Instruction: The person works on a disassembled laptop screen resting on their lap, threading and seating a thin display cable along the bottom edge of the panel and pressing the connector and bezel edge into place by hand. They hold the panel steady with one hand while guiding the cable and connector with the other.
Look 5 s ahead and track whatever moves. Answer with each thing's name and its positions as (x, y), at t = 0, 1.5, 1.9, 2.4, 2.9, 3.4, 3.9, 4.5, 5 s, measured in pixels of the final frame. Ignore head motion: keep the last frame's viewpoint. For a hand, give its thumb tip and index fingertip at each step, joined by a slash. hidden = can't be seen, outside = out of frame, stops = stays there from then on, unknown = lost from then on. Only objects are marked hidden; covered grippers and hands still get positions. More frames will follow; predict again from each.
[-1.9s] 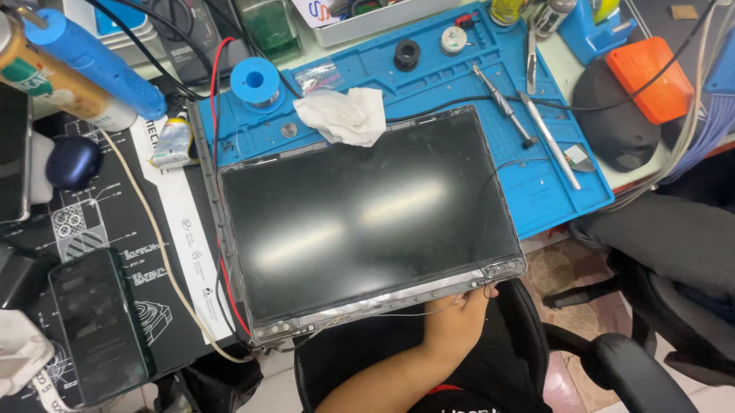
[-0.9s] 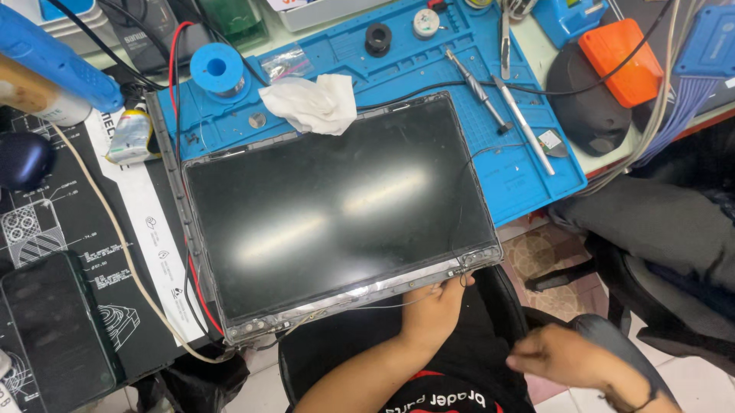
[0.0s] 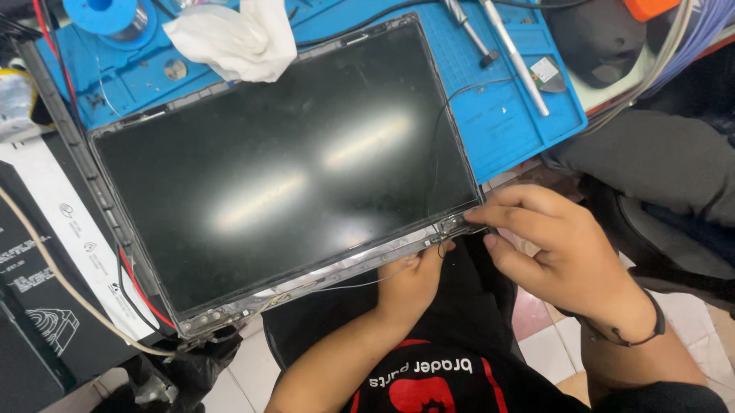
laptop screen panel: (287, 178) (283, 168) (271, 188) (280, 186) (268, 185) (277, 169) (290, 181) (304, 208) (312, 199)
metal screen hinge: (457, 225) (464, 222) (464, 222) (464, 222) (464, 222) (464, 222) (481, 238) (501, 267) (500, 253)
left hand: (443, 240)/(449, 234) (436, 223)/(442, 215) (432, 220)/(437, 217) (435, 222)/(440, 216) (435, 230)/(439, 224) (446, 238)/(452, 231) (452, 250)/(459, 250) (462, 278)/(468, 275) (463, 264)/(467, 259)
right hand: (498, 244)/(482, 219) (520, 256)/(512, 240) (603, 232)/(603, 224) (504, 257)/(498, 236) (509, 264)/(501, 243) (514, 265)/(505, 246) (520, 268)/(514, 256) (527, 264)/(517, 252) (487, 284)/(498, 267)

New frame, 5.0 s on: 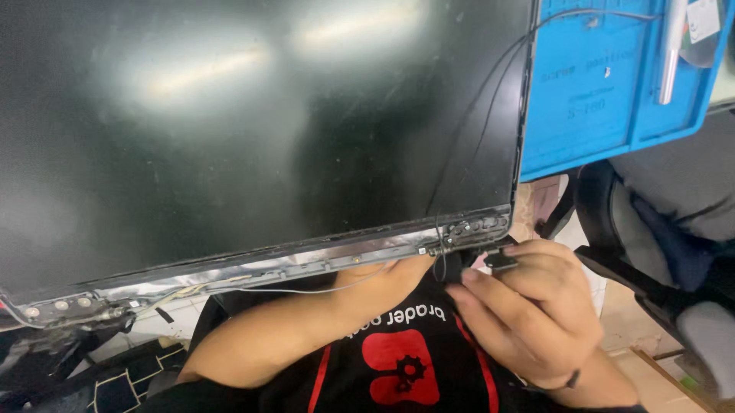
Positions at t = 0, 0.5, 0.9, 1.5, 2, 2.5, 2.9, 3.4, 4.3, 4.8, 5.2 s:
laptop screen panel: (258, 120) (252, 113) (242, 114) (239, 197) (256, 221) (244, 241) (241, 246) (236, 243) (213, 249) (221, 249) (260, 204)
thin antenna cable: (439, 239) (435, 233) (452, 207) (433, 220) (416, 251) (418, 243) (416, 244) (417, 227) (424, 215) (418, 227) (420, 235)
metal screen hinge: (485, 248) (479, 229) (488, 231) (462, 223) (461, 214) (461, 208) (459, 215) (462, 212) (473, 201) (468, 216) (465, 223)
left hand: (437, 246)/(444, 240) (444, 239)/(450, 229) (446, 241)/(435, 244) (439, 269)/(439, 255) (410, 261)/(394, 239) (403, 257)/(388, 245) (401, 254)/(400, 254) (403, 248)/(412, 238) (408, 252)/(408, 255) (400, 259)/(395, 262) (453, 318)/(444, 297)
right hand: (460, 282)/(482, 277) (423, 271)/(431, 257) (484, 248)/(526, 246) (478, 238)/(492, 236) (487, 225)/(497, 221) (499, 222)/(502, 212) (484, 231)/(494, 226) (495, 225)/(502, 223) (501, 222)/(504, 211) (496, 229)/(499, 229) (490, 237)/(498, 239)

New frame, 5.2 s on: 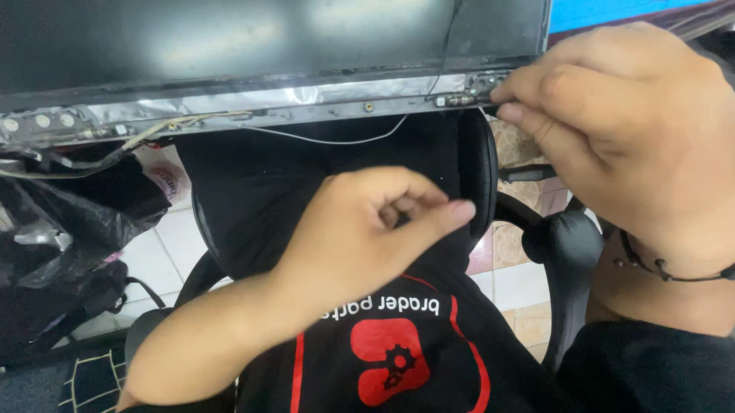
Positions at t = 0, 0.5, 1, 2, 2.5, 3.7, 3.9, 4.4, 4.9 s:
laptop screen panel: (264, 48) (255, 27) (272, 27) (284, 20) outside outside outside outside outside
metal screen hinge: (480, 95) (480, 81) (494, 108) (486, 110) (478, 109) (487, 95) stops
left hand: (463, 203)/(454, 193) (452, 123)/(469, 123) (454, 141)/(469, 132) (464, 158)/(472, 136) (448, 156)/(453, 145) (456, 132)/(460, 114) (461, 128)/(467, 107) (466, 122)/(469, 104) (455, 122)/(462, 103)
right hand: (508, 105)/(517, 99) (513, 127)/(526, 78) (535, 104)/(559, 88) (522, 151)/(514, 106) (506, 152)/(502, 111) outside outside unknown

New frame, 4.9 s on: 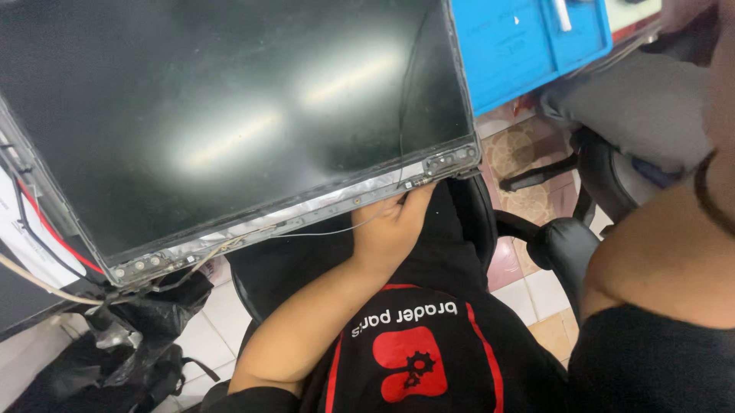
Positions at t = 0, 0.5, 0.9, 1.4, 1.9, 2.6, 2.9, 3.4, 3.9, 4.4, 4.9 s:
laptop screen panel: (241, 103) (255, 101) (289, 133) (298, 133) (289, 133) (270, 127) (266, 130) (270, 133) (261, 135) stops
metal screen hinge: (450, 165) (450, 165) (452, 164) (457, 167) (457, 163) (462, 160) (469, 160) hidden hidden hidden hidden
left hand: (435, 176)/(437, 161) (422, 223)/(408, 204) (431, 214)/(463, 162) (426, 187)/(482, 152) (409, 188)/(473, 146) (424, 190)/(488, 153) (425, 194)/(492, 156) (435, 193)/(499, 161) (432, 195)/(503, 165) stops

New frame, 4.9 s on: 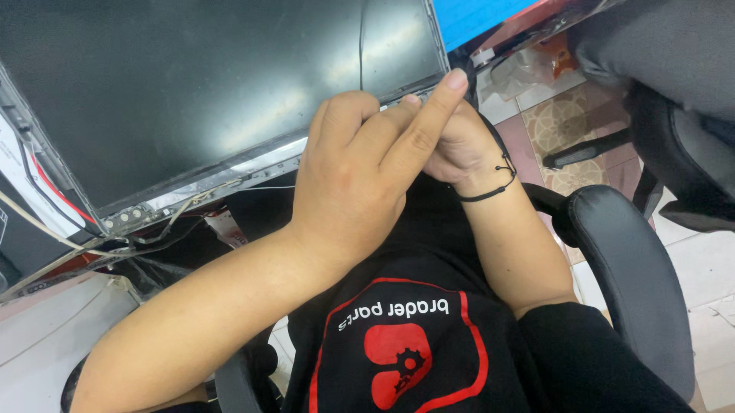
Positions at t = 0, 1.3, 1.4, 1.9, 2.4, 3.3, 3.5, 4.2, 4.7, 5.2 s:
laptop screen panel: (212, 80) (218, 81) (218, 81) (222, 80) (216, 78) (213, 79) (212, 79) (211, 83) (224, 69) (234, 56)
right hand: (411, 104)/(390, 98) (414, 114)/(400, 100) (414, 113)/(404, 92) (416, 113)/(435, 106) (428, 102)/(432, 93) (429, 107)/(408, 98) (428, 104)/(405, 96) (409, 90)/(390, 98) (404, 92)/(389, 104) (410, 89)/(383, 89)

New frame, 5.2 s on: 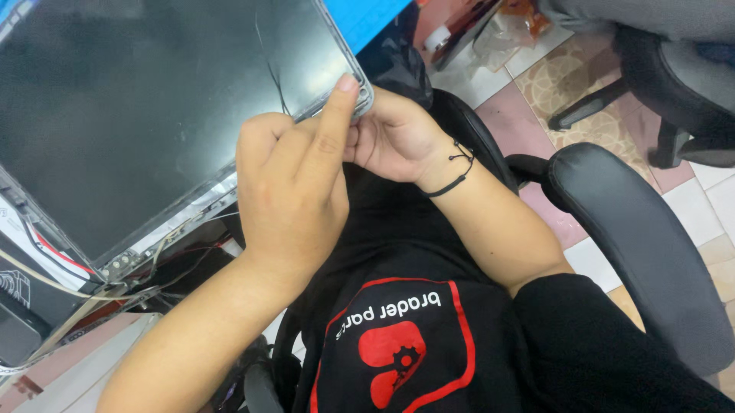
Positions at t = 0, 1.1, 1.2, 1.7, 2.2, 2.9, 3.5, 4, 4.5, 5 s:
laptop screen panel: (161, 103) (168, 95) (166, 97) (154, 97) (152, 100) (155, 95) (158, 92) (147, 101) stops
left hand: (325, 144)/(348, 87) (330, 142)/(348, 88) (330, 142)/(348, 89) (334, 147)/(355, 87) (338, 147)/(362, 79) (332, 145)/(353, 85) (331, 144)/(352, 84) (337, 148)/(359, 79) (341, 149)/(364, 80) (337, 146)/(343, 80)
right hand: (352, 91)/(326, 97) (341, 83)/(322, 88) (340, 86)/(322, 90) (341, 87)/(326, 98) (349, 95)/(335, 96) (359, 141)/(347, 108) (361, 146)/(344, 111) (366, 149)/(353, 117) (362, 145)/(349, 109) (369, 153)/(357, 120)

